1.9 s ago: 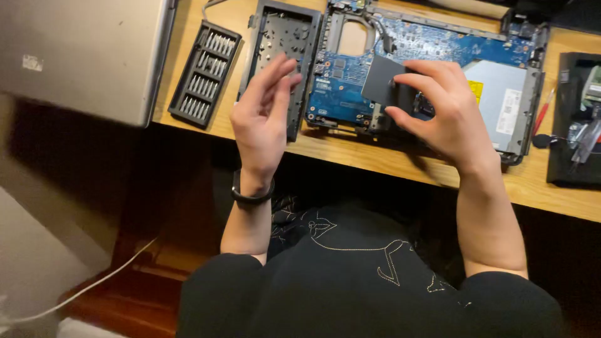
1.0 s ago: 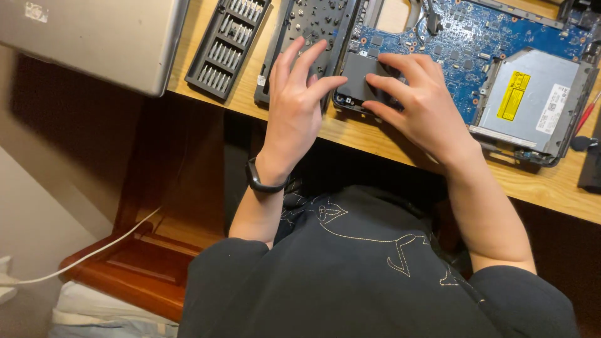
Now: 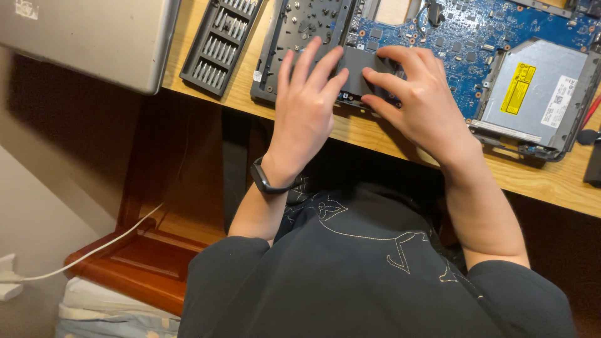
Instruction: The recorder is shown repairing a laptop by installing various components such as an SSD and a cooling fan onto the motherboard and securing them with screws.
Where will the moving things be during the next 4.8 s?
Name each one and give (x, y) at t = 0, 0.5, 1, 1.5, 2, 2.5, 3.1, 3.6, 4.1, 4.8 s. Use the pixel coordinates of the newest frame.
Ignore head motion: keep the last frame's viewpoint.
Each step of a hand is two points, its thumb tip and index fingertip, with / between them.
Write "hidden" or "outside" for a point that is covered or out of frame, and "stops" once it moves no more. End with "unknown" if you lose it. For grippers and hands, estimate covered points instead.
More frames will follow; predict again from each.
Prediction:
left hand: (325, 92)/(342, 70) (349, 99)/(356, 78) (367, 103)/(390, 69) (376, 108)/(400, 81) (386, 116)/(393, 89) (396, 111)/(407, 83) (395, 123)/(421, 86) (383, 123)/(402, 92) (431, 142)/(453, 122) (427, 146)/(454, 126)
right hand: (368, 101)/(366, 74) (377, 100)/(374, 70) (437, 114)/(415, 99) (450, 118)/(426, 98) (437, 118)/(409, 92) (520, 123)/(508, 98) (587, 124)/(588, 113) outside (587, 113)/(596, 99) (594, 109)/(597, 108)

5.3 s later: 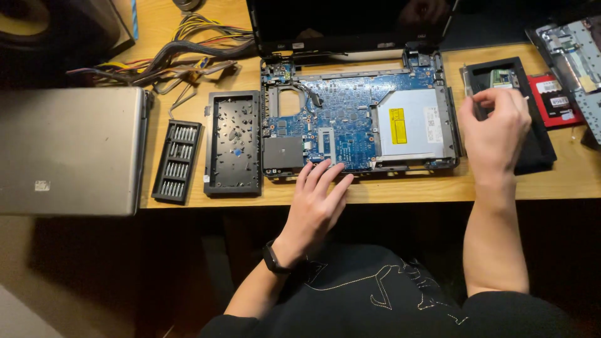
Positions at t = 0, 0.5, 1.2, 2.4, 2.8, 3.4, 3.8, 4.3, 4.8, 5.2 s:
silver precision screwdriver: (469, 92) (347, 182) (347, 175) (345, 176) (346, 176) (349, 172) (349, 170) (349, 146) (334, 157) (336, 158)
left hand: (342, 196)/(349, 174) (326, 191)/(328, 180) (295, 178)/(294, 169) unknown
right hand: (473, 109)/(478, 107) (357, 187)/(353, 176) (354, 169)/(359, 172) (349, 170)/(355, 171) (351, 170)/(357, 170) (353, 166)/(359, 167) (352, 164)/(358, 164) (350, 146)/(351, 143) (347, 158)/(342, 150) (346, 161)/(343, 151)

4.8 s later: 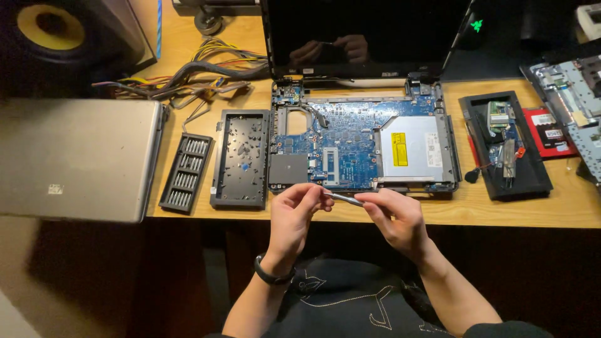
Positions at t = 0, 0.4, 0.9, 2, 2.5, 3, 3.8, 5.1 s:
silver precision screwdriver: (353, 201) (355, 202) (352, 205) (350, 209) (355, 211) (356, 211) (346, 157) (316, 151)
left hand: (316, 190)/(323, 190) (315, 191)/(323, 191) (317, 195)/(324, 193) (317, 201)/(324, 197) (323, 203)/(328, 198) (325, 208)/(328, 200) (322, 191)/(304, 176) (323, 197)/(305, 182)
right hand: (365, 203)/(361, 195) (364, 205)/(362, 196) (360, 213)/(358, 200) (355, 217)/(356, 203) (359, 216)/(361, 203) (360, 216)/(363, 204) (348, 162)/(344, 152) (319, 159)/(320, 149)

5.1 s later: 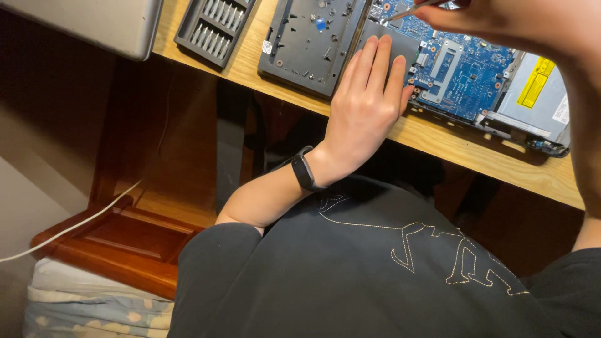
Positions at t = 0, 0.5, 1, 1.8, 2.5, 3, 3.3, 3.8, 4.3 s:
silver precision screwdriver: (424, 6) (420, 4) (415, 1) hidden hidden hidden hidden (394, 6) hidden

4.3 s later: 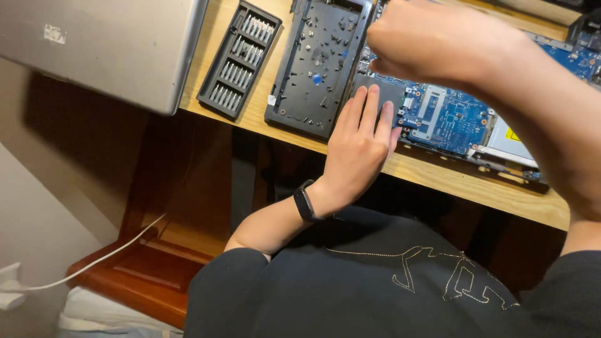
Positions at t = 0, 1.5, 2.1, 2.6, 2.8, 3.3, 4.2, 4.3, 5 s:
silver precision screwdriver: hidden (456, 152) (483, 174) (484, 166) (481, 167) (446, 147) (435, 171) stops
tiny screw: hidden hidden hidden (343, 57) (350, 69) hidden hidden hidden hidden
left hand: (394, 129)/(384, 103) (301, 28)/(297, 30) (302, 19)/(298, 16) (334, 56)/(348, 73) (341, 67)/(352, 84) (396, 133)/(401, 134) (398, 150)/(404, 148) (399, 151)/(404, 149) (401, 161)/(406, 157)
right hand: (389, 62)/(400, 51) (448, 158)/(451, 147) (475, 171)/(481, 163) (475, 164)/(482, 158) (473, 163)/(479, 156) (449, 175)/(443, 158) (448, 187)/(433, 162) (448, 187)/(433, 163) (447, 189)/(435, 168)

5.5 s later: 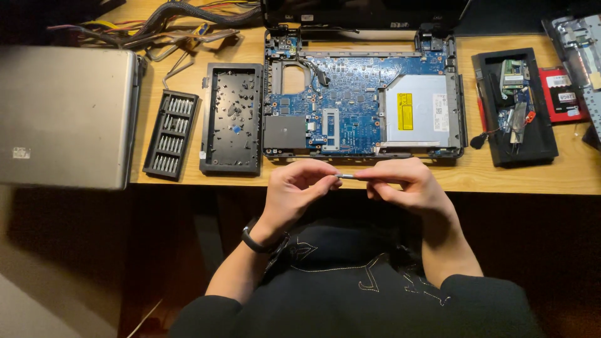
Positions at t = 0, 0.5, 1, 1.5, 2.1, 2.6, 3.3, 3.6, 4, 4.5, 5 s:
silver precision screwdriver: (364, 177) (366, 174) (370, 166) (338, 146) (290, 134) (287, 133) (273, 135) (268, 127) (267, 131) (270, 138) (268, 140)
tiny screw: hidden hidden hidden (298, 120) (267, 154) (269, 154) hidden hidden hidden hidden hidden
left hand: (330, 179)/(333, 171) (329, 176)/(332, 167) (328, 176)/(327, 150) (314, 172)/(305, 153) (320, 182)/(309, 159) (321, 181)/(312, 161) (320, 178)/(309, 161) (273, 152)/(264, 150) (260, 135)/(257, 124) (267, 143)/(265, 131) (269, 146)/(266, 132)
right hand: (377, 188)/(359, 174) (382, 182)/(362, 170) (385, 176)/(368, 162) (341, 179)/(326, 145) (281, 138)/(281, 139) (278, 139)/(280, 138) (261, 146)/(277, 137) (261, 140)/(273, 131) (265, 150)/(266, 138) (266, 153)/(278, 143) (269, 154)/(269, 143)

